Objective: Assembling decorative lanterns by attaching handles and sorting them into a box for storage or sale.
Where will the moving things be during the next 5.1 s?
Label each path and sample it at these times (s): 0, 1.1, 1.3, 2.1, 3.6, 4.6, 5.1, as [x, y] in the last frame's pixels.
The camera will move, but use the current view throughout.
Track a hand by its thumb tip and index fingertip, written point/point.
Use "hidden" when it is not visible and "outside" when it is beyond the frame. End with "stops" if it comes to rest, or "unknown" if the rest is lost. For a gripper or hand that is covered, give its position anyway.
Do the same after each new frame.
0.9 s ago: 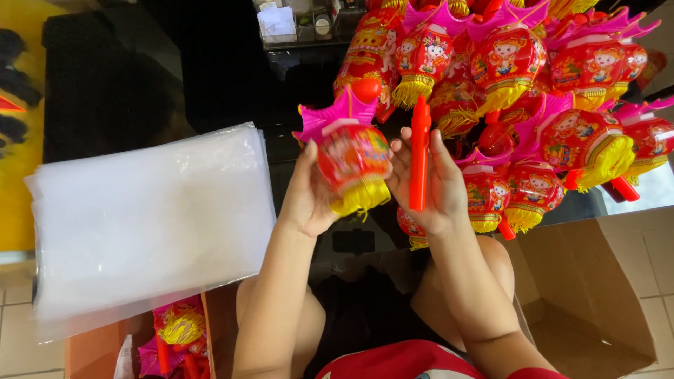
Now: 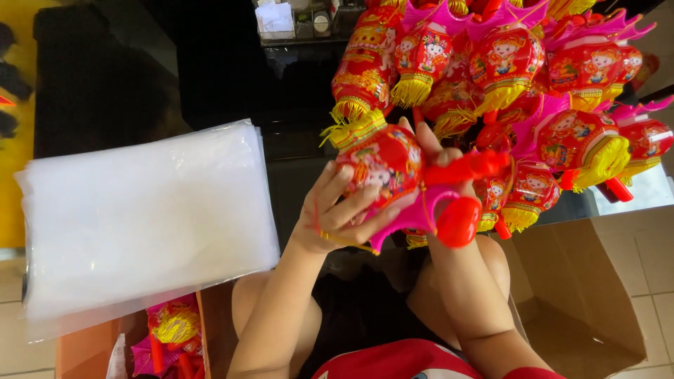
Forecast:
red lantern with pink top and yellow tassel: [381, 168] [318, 185] [311, 222] stops
red plastic handle tube: [463, 168] [370, 163] [370, 161] [346, 158] [354, 187] [388, 200] [359, 190]
red plastic handle tip: [499, 161] [359, 120] [360, 116] [304, 127] [312, 140] [315, 141] [278, 132]
small battery: hidden hidden hidden hidden hidden [329, 194] [336, 181]
left hand: [393, 201]/[403, 213] [324, 174]/[282, 153] [320, 149]/[303, 128] [313, 136]/[326, 123] [302, 140]/[322, 137] [307, 139]/[331, 140] [269, 134]/[290, 124]
right hand: [463, 173]/[435, 144] [377, 154]/[360, 143] [376, 154]/[358, 140] [357, 177]/[362, 169] [356, 202]/[363, 181] [363, 207]/[372, 197] [348, 193]/[364, 190]

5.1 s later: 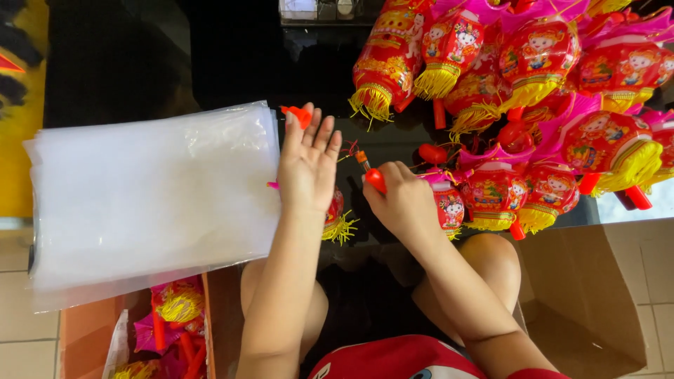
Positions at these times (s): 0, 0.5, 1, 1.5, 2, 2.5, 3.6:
red plastic handle tube: [376, 180] [367, 171] [386, 155] [371, 159] [383, 157] [380, 157] [370, 165]
red plastic handle tip: [298, 115] [280, 111] [330, 122] [326, 123] [329, 123] [328, 122] [307, 138]
left hand: [290, 116]/[311, 107] [271, 110]/[291, 100] [333, 124]/[348, 120] [336, 123]/[346, 121] [342, 126]/[352, 122] [338, 125]/[348, 121] [324, 153]/[324, 132]
right hand: [365, 182]/[381, 181] [357, 178]/[372, 171] [386, 174]/[395, 160] [375, 176]/[372, 168] [384, 180]/[411, 148] [378, 184]/[407, 149] [404, 199]/[394, 148]

